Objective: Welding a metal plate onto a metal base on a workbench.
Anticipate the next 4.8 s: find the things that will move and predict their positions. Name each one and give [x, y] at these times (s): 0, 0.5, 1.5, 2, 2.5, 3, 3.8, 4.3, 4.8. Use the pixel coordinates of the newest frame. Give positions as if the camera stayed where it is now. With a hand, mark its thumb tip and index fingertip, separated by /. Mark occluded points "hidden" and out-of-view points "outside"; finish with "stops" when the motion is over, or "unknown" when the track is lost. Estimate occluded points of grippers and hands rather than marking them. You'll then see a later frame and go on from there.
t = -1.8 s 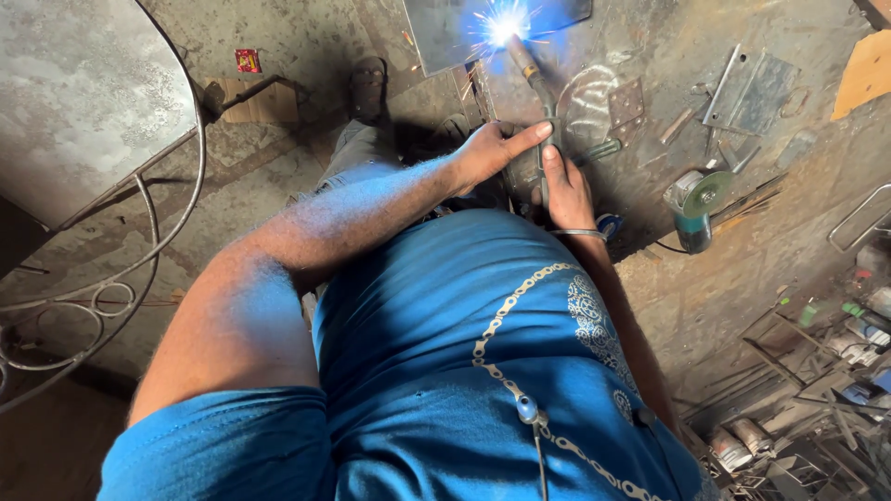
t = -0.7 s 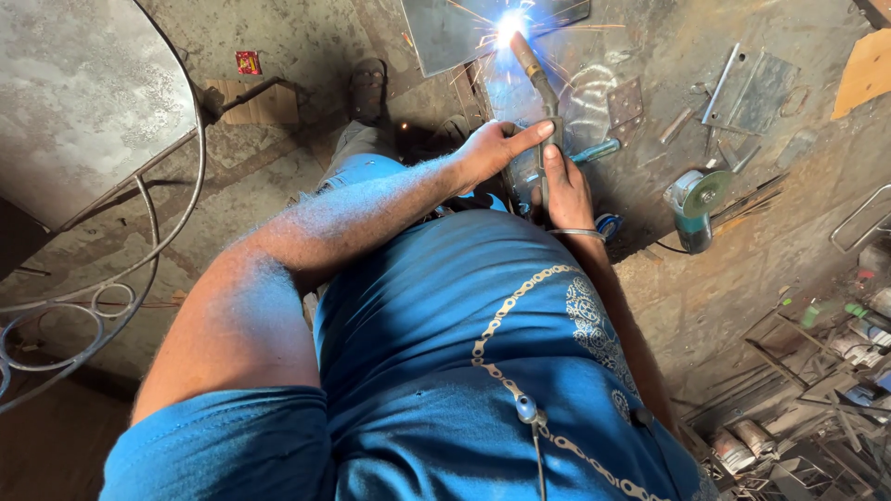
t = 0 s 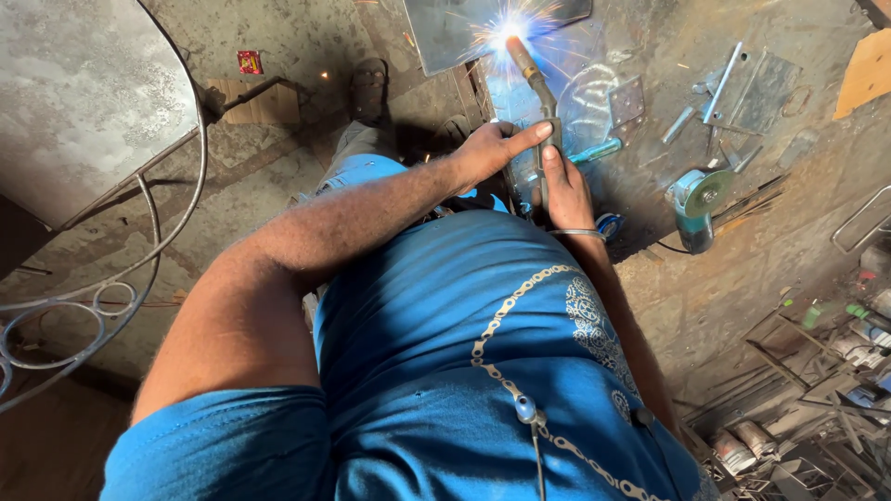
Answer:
MIG welding torch: [551, 116] [552, 111] [598, 67] [618, 23] [603, 24] [601, 19] [610, 19] [596, 6] [594, 1]
slotted steel plate: [480, 22] [480, 22] outside [537, 6] stops
left hand: [544, 129]/[532, 151] [545, 126]/[538, 146] [536, 76]/[534, 100] [599, 34]/[594, 65] [604, 24]/[596, 68] [610, 18]/[600, 64] [613, 21]/[598, 68] [604, 5]/[594, 55] outside/[593, 49]
right hand: [552, 149]/[537, 156] [553, 145]/[533, 160] [596, 99]/[583, 125] [621, 60]/[597, 87] [608, 61]/[588, 89] [607, 61]/[586, 91] [612, 62]/[588, 82] [601, 45]/[578, 66] [595, 45]/[575, 74]

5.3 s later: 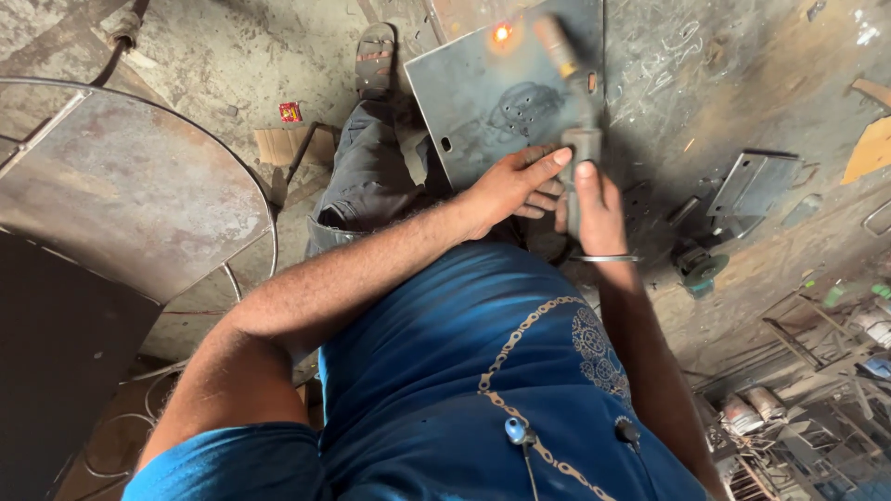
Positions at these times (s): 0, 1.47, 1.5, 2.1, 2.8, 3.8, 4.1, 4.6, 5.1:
MIG welding torch: [583, 125] [556, 126] [556, 126] [553, 125] [553, 123] [556, 123] stops
right hand: [590, 166]/[562, 176] [562, 161]/[546, 169] [562, 160]/[546, 167] [560, 161]/[542, 172] [558, 159]/[543, 176] [560, 159]/[543, 165] [557, 160]/[541, 174] [562, 158]/[544, 161] [563, 157]/[544, 161]

